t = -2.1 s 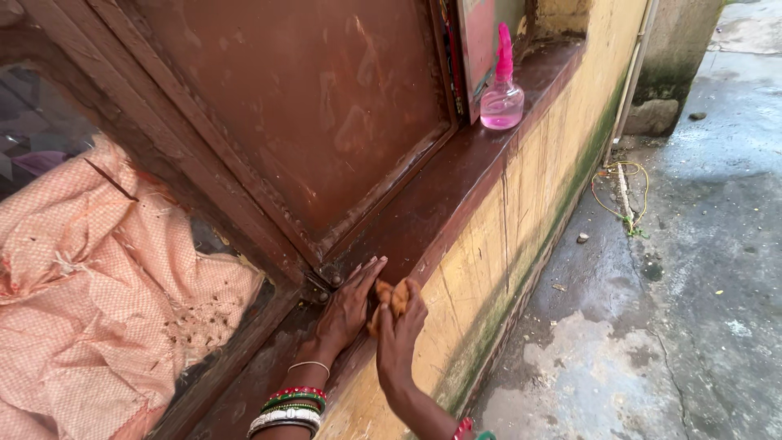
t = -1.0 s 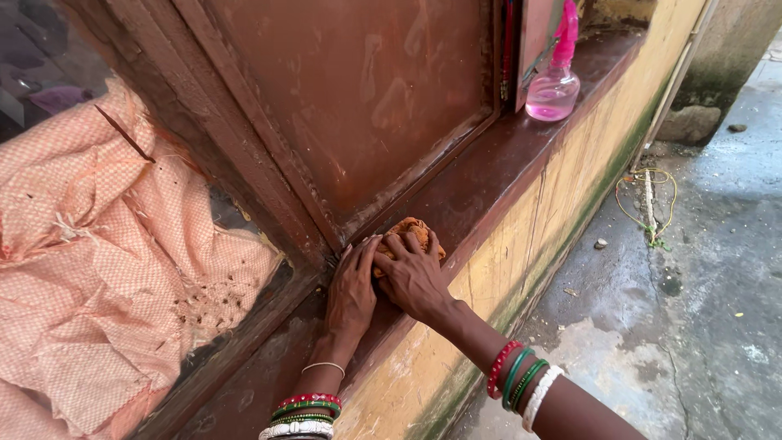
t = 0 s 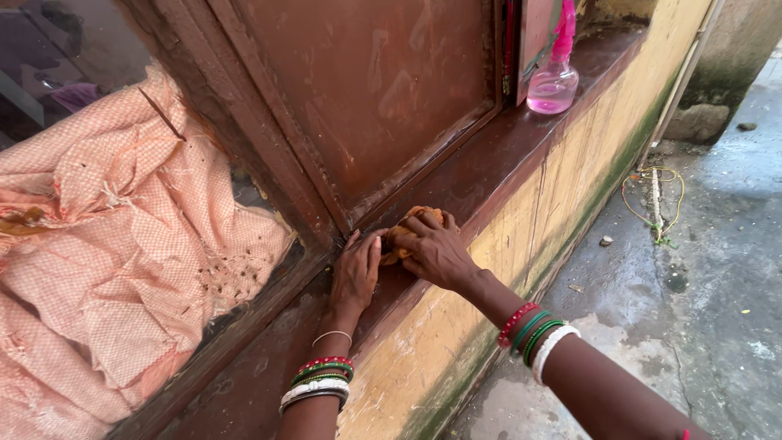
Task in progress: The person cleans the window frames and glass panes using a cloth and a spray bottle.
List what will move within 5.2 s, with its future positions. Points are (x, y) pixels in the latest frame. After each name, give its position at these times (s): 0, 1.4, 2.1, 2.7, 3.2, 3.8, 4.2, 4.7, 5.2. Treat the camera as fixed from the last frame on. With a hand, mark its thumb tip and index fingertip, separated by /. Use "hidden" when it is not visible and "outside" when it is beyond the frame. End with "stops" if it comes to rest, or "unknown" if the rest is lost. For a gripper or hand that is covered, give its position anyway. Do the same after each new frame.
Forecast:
orange cloth: (409, 232) (417, 265) (469, 175) (423, 194) (421, 161) (458, 110) (472, 92) (466, 116) (462, 78)
left hand: (374, 238)/(385, 235) (378, 256)/(384, 226) (441, 207)/(422, 194) (386, 157)/(386, 165) (424, 104)/(407, 96) (432, 58)/(416, 78) (452, 86)/(442, 88) (447, 58)/(442, 77) (450, 92)/(443, 101)
right hand: (398, 266)/(394, 246) (421, 308)/(399, 293) (466, 146)/(439, 144) (450, 124)/(438, 124) (420, 146)/(422, 144) (451, 36)/(437, 21) (470, 2)/outside (458, 95)/(451, 50) (463, 69)/(466, 58)

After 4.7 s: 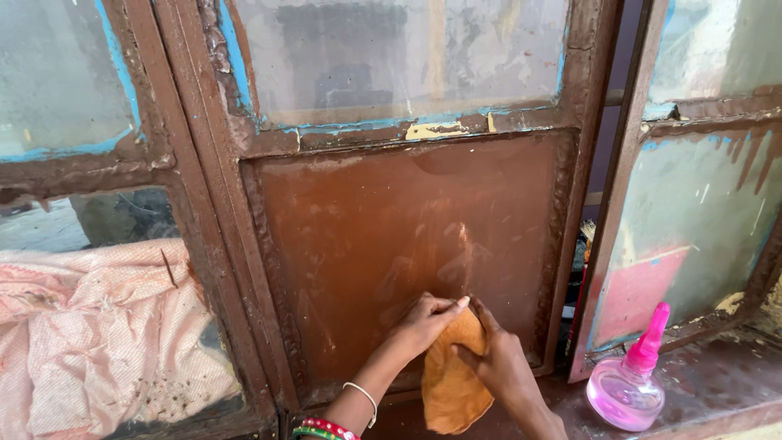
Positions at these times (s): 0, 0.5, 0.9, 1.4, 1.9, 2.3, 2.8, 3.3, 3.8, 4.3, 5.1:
orange cloth: (456, 370) (486, 323) (473, 320) (511, 312) (490, 363) (463, 372) (479, 378) (480, 372) (478, 378) (449, 392) (539, 327)
pink spray bottle: (629, 380) (629, 380) (629, 380) (629, 380) (629, 380) (629, 380) (629, 380) (632, 367) (625, 398) (520, 358) (447, 327)
left hand: (464, 301)/(460, 313) (468, 329)/(462, 331) (478, 305)/(471, 297) (471, 271)/(465, 253) (482, 318)/(478, 287) (547, 340)/(548, 323) (639, 378)/(608, 329) (659, 367)/(628, 347) (654, 395)/(626, 350) (536, 339)/(531, 326) (460, 299)/(449, 290)
right hand: (451, 346)/(475, 295) (481, 318)/(497, 306) (455, 305)/(486, 289) (496, 283)/(528, 271) (470, 312)/(500, 295) (446, 392)/(472, 357) (440, 393)/(458, 351) (438, 405)/(452, 356) (437, 406)/(445, 356) (446, 406)/(456, 372) (558, 332)/(564, 303)

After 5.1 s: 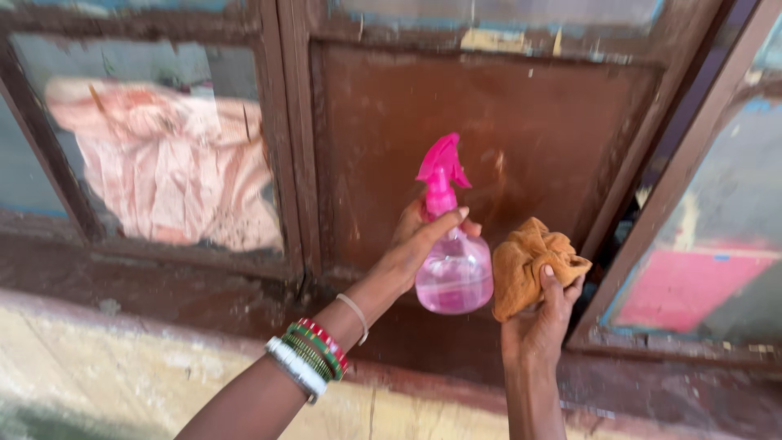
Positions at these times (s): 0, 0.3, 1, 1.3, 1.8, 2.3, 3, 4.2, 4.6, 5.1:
orange cloth: (534, 266) (594, 143) outside outside outside outside outside outside outside outside
pink spray bottle: (450, 242) (428, 137) outside outside outside outside outside outside outside outside
left hand: (461, 212)/(460, 207) (439, 114)/(433, 95) outside outside outside outside outside outside outside outside
right hand: (547, 272)/(572, 256) (544, 171)/(639, 135) outside outside outside outside outside outside outside outside

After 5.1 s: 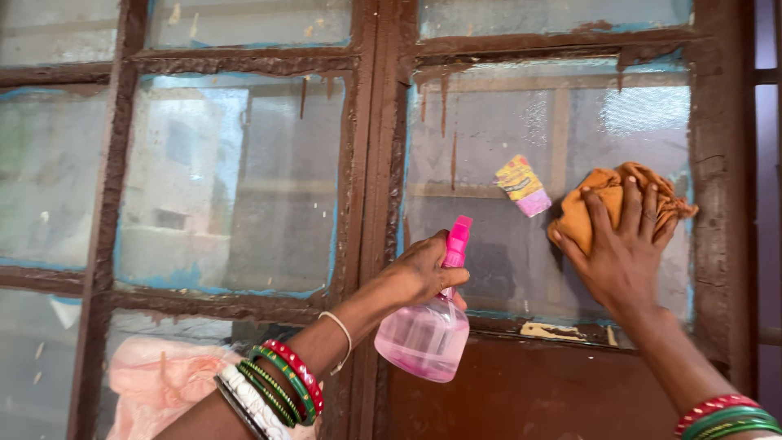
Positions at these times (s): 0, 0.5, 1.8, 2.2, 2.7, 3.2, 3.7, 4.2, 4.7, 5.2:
orange cloth: (621, 208) (510, 213) (466, 283) (486, 313) (496, 333) (506, 341) (522, 326) (532, 311) (521, 240) (471, 273)
pink spray bottle: (431, 313) (417, 344) outside outside outside outside outside outside outside hidden
left hand: (465, 274)/(454, 263) (442, 299)/(429, 274) (429, 418)/(426, 375) outside outside outside outside (427, 302)/(421, 267) (420, 295)/(420, 257) (398, 260)/(388, 216)
right hand: (554, 242)/(578, 196) (486, 275)/(467, 223) (469, 336)/(446, 288) (478, 372)/(457, 315) (495, 366)/(485, 322) (502, 361)/(517, 327) (501, 359)/(502, 315) (522, 348)/(510, 303) (476, 272)/(501, 223) (447, 314)/(440, 253)

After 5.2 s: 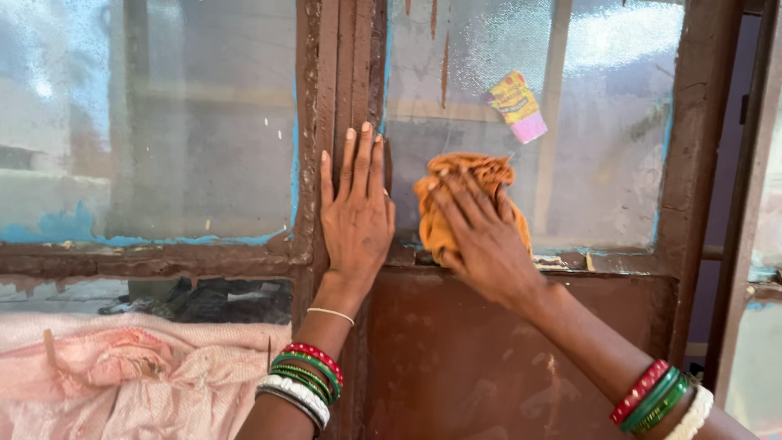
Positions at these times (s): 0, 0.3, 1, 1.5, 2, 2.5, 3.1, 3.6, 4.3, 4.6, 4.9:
orange cloth: (470, 205) (442, 162) (417, 127) (412, 205) (437, 54) (441, 43) (476, 24) (458, 12) (439, 11) (437, 14) (449, 7)
left hand: (383, 193)/(376, 137) (380, 176)/(369, 119) (340, 137)/(347, 88) (362, 114)/(357, 58) (391, 43)/outside outside (365, 3)/outside (379, 8)/outside stops
right hand: (440, 252)/(436, 184) (411, 206)/(411, 137) (381, 138)/(395, 86) (387, 241)/(387, 176) (405, 78)/(408, 17) (405, 58)/(416, 4) (437, 29)/outside (418, 23)/outside (406, 28)/outside (402, 23)/outside (407, 10)/outside

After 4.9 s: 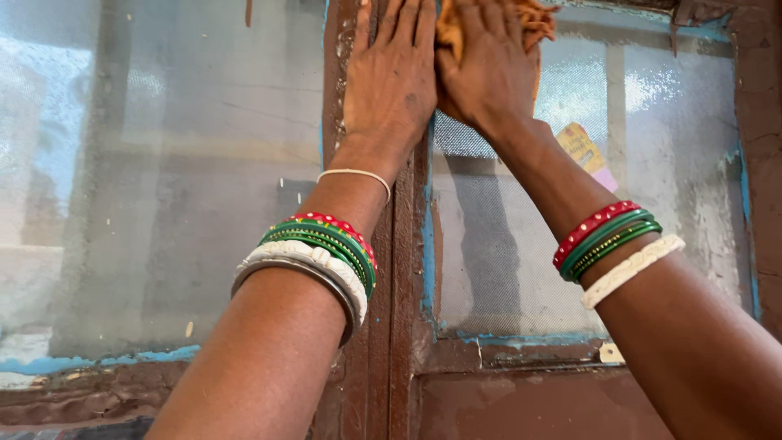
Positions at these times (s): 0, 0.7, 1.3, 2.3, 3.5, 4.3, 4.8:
orange cloth: (495, 49) (518, 48) (558, 47) (643, 63) (684, 90) (742, 122) (736, 105)
left hand: (420, 53)/outside (423, 53)/outside (476, 60)/outside (589, 56)/(593, 10) (587, 57)/(570, 45) (596, 102)/(603, 47) (599, 110)/(596, 58)
right hand: (446, 52)/outside (485, 63)/outside (515, 61)/(533, 1) (610, 69)/(619, 13) (696, 78)/(693, 78) (706, 137)/(728, 84) (700, 120)/(720, 65)

